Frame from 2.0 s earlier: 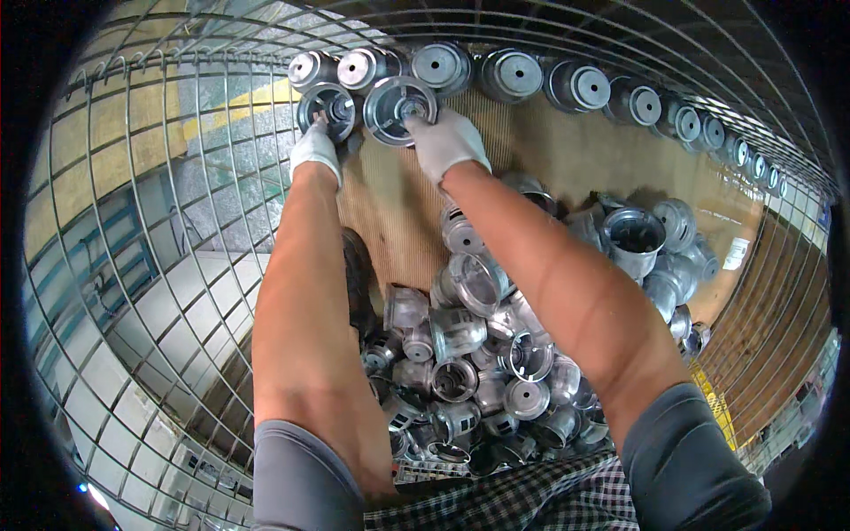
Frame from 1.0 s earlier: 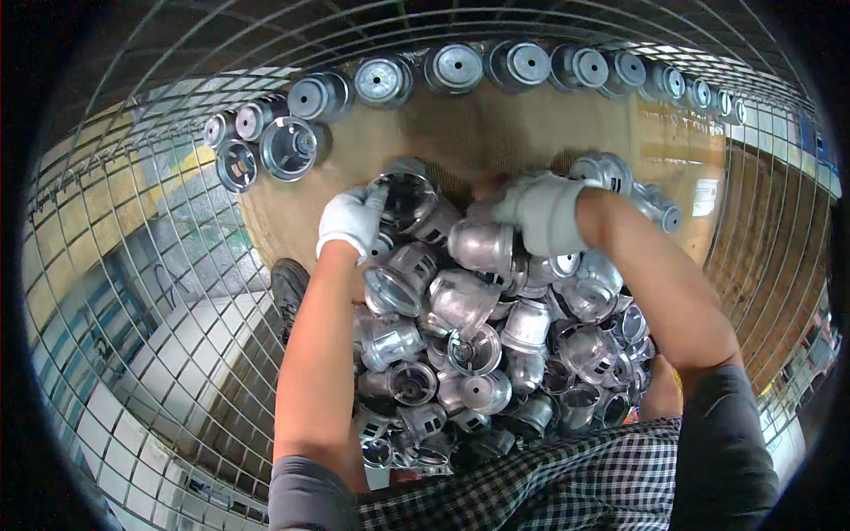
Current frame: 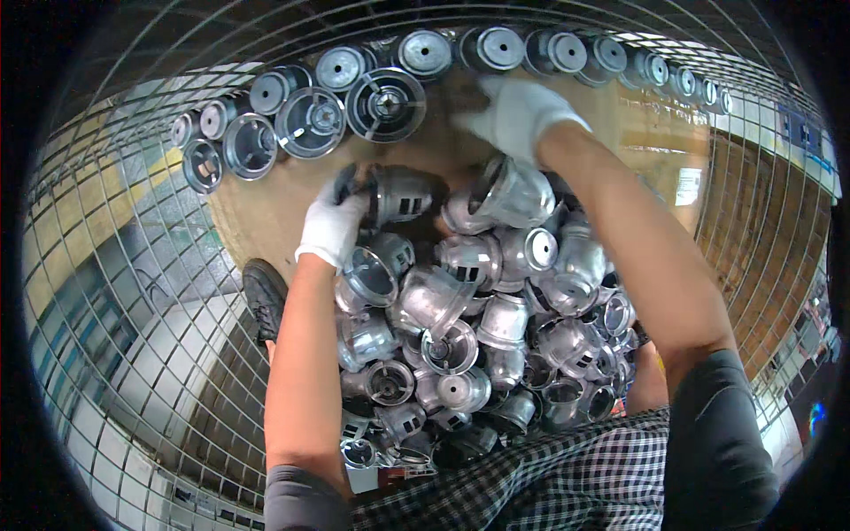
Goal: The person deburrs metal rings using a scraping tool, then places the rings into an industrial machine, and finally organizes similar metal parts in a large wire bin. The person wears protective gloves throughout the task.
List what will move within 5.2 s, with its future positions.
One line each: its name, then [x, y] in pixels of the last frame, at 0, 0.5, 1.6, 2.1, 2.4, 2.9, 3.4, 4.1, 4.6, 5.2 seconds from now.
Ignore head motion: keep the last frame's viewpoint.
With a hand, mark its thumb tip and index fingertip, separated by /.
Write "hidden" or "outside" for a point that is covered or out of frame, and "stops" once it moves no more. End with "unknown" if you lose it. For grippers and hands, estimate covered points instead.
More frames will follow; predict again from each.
silver metal cup housing: [397, 196] [440, 195] [477, 93] stops
silver metal cup housing: [511, 192] [555, 167] [546, 92] stops
silver metal cup housing: hidden hidden [543, 174] [598, 167] [610, 109] [594, 97] [617, 102] stops
silver metal cup housing: hidden hidden hidden [642, 167] [642, 167] [642, 167] [642, 167] [628, 107] [647, 106] [657, 105]
silver metal cup housing: hidden hidden hidden [659, 154] [675, 138] [680, 149] [683, 158] [672, 119] [679, 111] [679, 111]
left hand: [365, 184]/[356, 178] [398, 199]/[378, 198] [510, 197]/[474, 158] [560, 208]/[556, 183] [598, 138]/[576, 113] [584, 124]/[564, 109] [634, 169]/[636, 124] [623, 103]/[601, 132] [622, 103]/[628, 128] [608, 189]/[576, 158]
right hand: [454, 121]/[488, 114] [566, 165]/[565, 151] [582, 191]/[559, 132] [629, 183]/[606, 159] [654, 142]/[632, 133] [648, 145]/[674, 135] [665, 161]/[681, 145] [663, 112]/[648, 114] [677, 136]/[660, 135] [659, 217]/[672, 184]

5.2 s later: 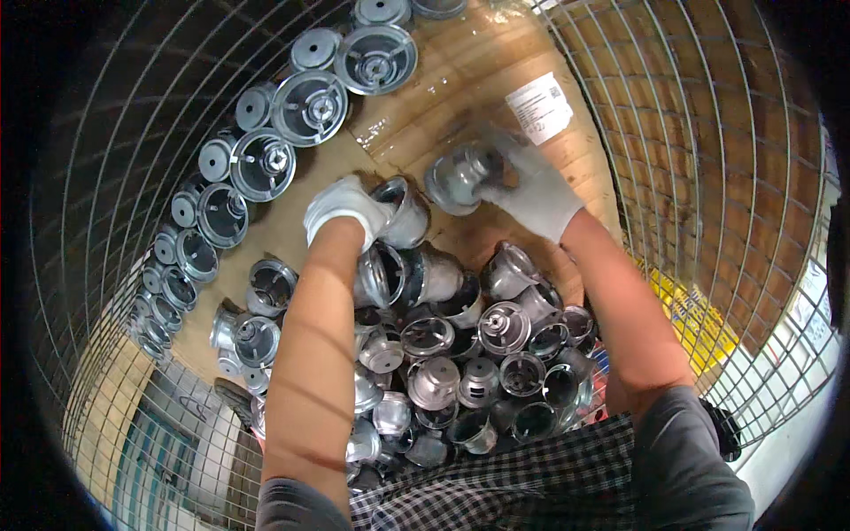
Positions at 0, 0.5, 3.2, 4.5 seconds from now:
silver metal cup housing: [398, 212] [457, 121] [438, 22] [438, 22]
silver metal cup housing: [462, 177] [524, 91] hidden outside
left hand: [398, 205]/[357, 191] [443, 131]/[417, 138] [469, 84]/[494, 70] [338, 174]/[344, 157]
right hand: [480, 196]/[480, 137] [538, 101]/[542, 98] [546, 17]/[532, 36] [420, 128]/[450, 85]

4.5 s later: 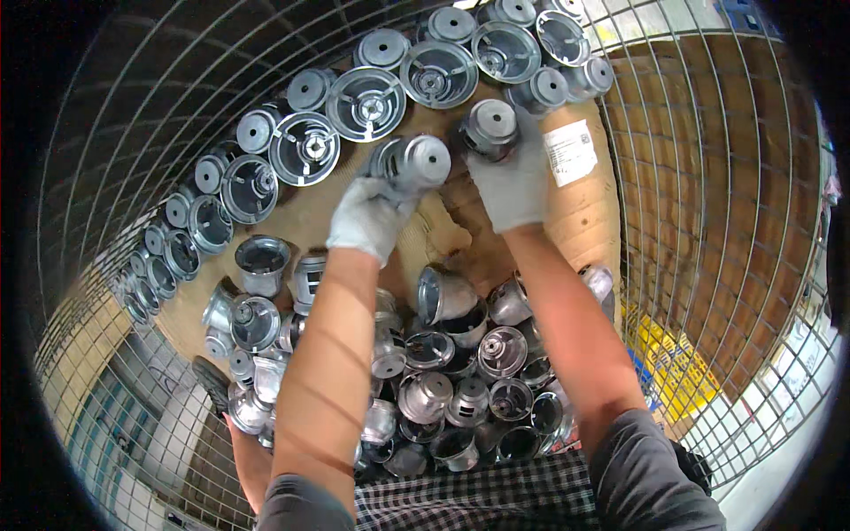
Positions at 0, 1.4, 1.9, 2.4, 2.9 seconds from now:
silver metal cup housing: [412, 162] [398, 145] stops
silver metal cup housing: [490, 129] [464, 119] stops
silver metal cup housing: [263, 263] [259, 260] [320, 224] [313, 224] [319, 198]
silver metal cup housing: [312, 279] [324, 269] [386, 194] [382, 168] [380, 172]
left hand: [373, 176]/[380, 161] [277, 279]/[256, 273] [282, 213]/[310, 219] [293, 227]/[312, 223] [290, 269]/[291, 254]
right hand: [464, 150]/[498, 116] [309, 277]/[343, 251] [364, 209]/[421, 174] [361, 177]/[404, 152] [379, 191]/[420, 168]

